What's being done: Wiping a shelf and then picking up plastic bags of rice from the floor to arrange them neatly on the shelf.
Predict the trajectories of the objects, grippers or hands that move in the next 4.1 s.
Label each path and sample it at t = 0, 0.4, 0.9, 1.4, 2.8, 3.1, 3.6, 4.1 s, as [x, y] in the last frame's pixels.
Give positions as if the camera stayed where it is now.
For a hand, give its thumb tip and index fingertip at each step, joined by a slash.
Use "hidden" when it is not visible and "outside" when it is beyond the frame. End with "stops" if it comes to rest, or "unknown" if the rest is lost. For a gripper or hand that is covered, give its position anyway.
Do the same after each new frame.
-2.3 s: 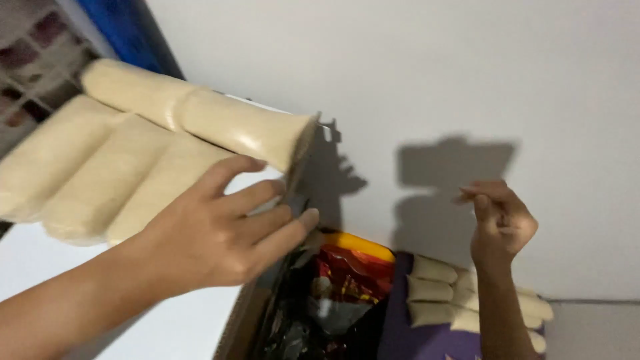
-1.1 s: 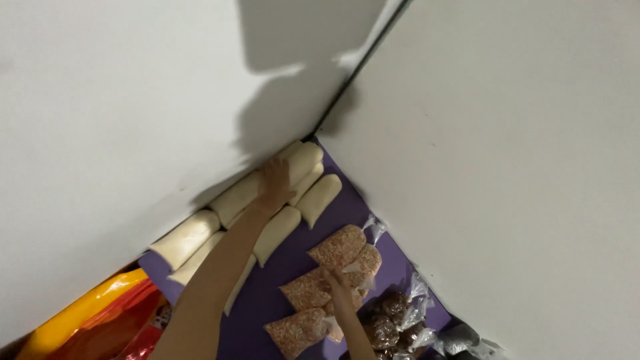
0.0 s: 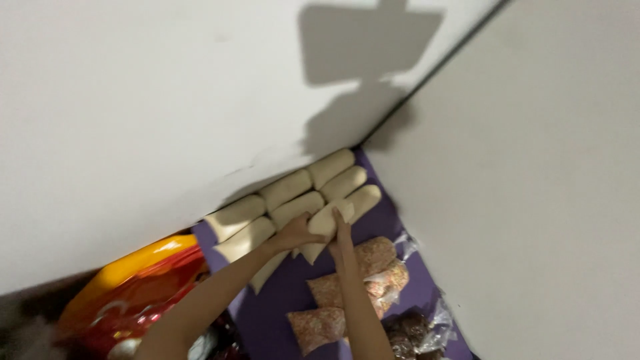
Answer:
plastic bag of rice: [330, 218] [300, 209] hidden hidden hidden hidden hidden hidden
left hand: [332, 237]/[316, 221] [296, 249]/[287, 211] unknown
right hand: [335, 199]/[334, 205] [323, 186]/[316, 180] unknown

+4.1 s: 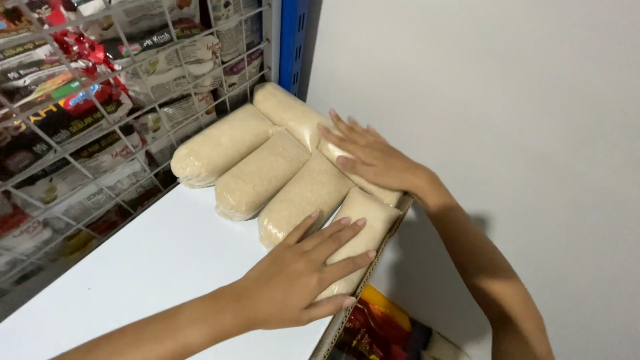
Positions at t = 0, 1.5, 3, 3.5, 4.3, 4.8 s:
left hand: [354, 297]/[371, 257] [259, 187]/[253, 143] [314, 318]/[321, 282] [287, 322]/[290, 339] [320, 296]/[338, 276] [342, 317]/[361, 269]
right hand: [337, 162]/[320, 127] [280, 114]/[263, 90] [300, 244]/[282, 184] [274, 279]/[242, 228] [322, 186]/[293, 152] [348, 146]/[335, 120]

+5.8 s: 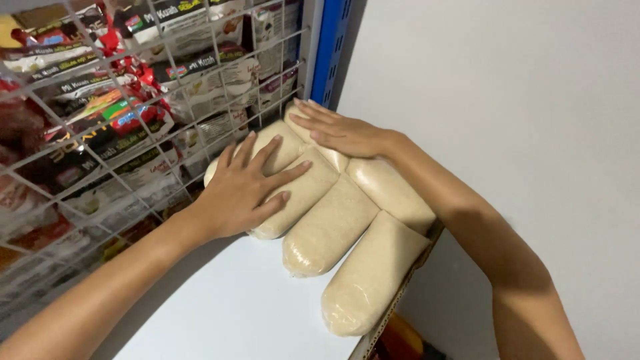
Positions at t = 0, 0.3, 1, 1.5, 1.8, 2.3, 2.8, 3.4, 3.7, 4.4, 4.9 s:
left hand: [285, 197]/[305, 165] [289, 199]/[309, 164] [336, 168]/[342, 133] [376, 158]/[368, 139] [386, 167]/[384, 154] [487, 246]/[495, 246] outside outside outside outside outside
right hand: [310, 132]/[287, 115] [305, 134]/[285, 114] [354, 161]/[347, 134] [383, 177]/[385, 149] [397, 171]/[396, 149] outside unknown

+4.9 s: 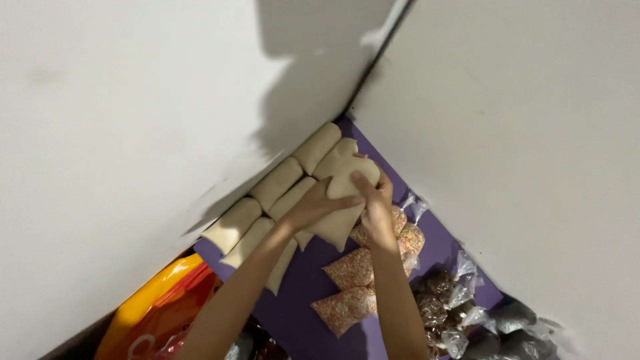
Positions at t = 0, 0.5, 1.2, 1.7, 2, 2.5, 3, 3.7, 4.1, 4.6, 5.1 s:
plastic bag of rice: [347, 200] outside hidden hidden hidden hidden hidden hidden hidden hidden hidden
right hand: [345, 169]/[357, 157] outside unknown

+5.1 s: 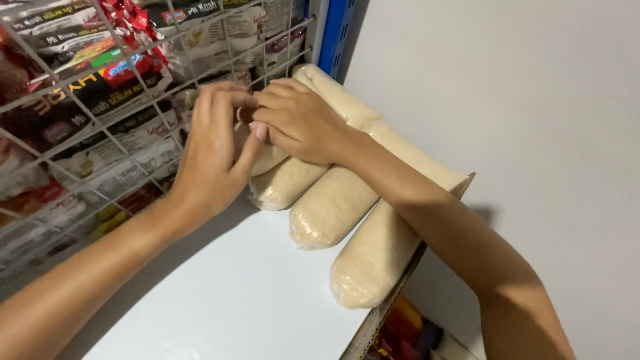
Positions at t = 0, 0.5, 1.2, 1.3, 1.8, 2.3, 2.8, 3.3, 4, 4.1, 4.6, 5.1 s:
plastic bag of rice: [280, 135] [284, 129] [292, 127] [291, 126] [294, 129] [287, 135] [279, 134] [290, 136] [295, 146] stops
left hand: [260, 124]/[252, 99] [278, 148]/[267, 113] [297, 165]/[274, 110] [294, 162]/[276, 106] [309, 163]/[279, 105] [307, 147]/[274, 101] [298, 157]/[267, 111] [287, 133]/[266, 117] [361, 114]/[357, 76] [365, 117]/[358, 88] [456, 142]/[442, 138] outside
right hand: [256, 124]/[262, 130] [272, 98]/[261, 106] [292, 95]/[277, 89] [296, 95]/[275, 90] [290, 97]/[272, 95] [282, 99]/[268, 96] [277, 109]/[265, 101] [296, 88]/[281, 76] [367, 99]/[352, 83] [395, 116]/[370, 91] outside outside

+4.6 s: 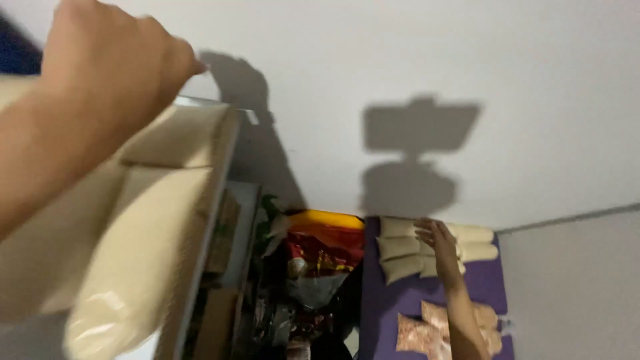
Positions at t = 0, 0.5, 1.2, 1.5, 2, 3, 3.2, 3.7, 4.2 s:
plastic bag of rice: [478, 252] [478, 252] [482, 246] [478, 246] [500, 244] [504, 205] [454, 185] outside outside
left hand: [177, 67]/[169, 69] [437, 250]/[433, 250] [460, 274]/[464, 259] [460, 271]/[462, 259] [463, 258]/[476, 241] [507, 188]/[480, 166] [464, 181]/[456, 125] outside outside
right hand: [431, 223]/[422, 219] [473, 308]/[462, 302] [488, 245]/[485, 247] [479, 244]/[485, 252] [492, 247]/[498, 246] [482, 230]/[488, 219] [488, 175]/[453, 158] outside outside

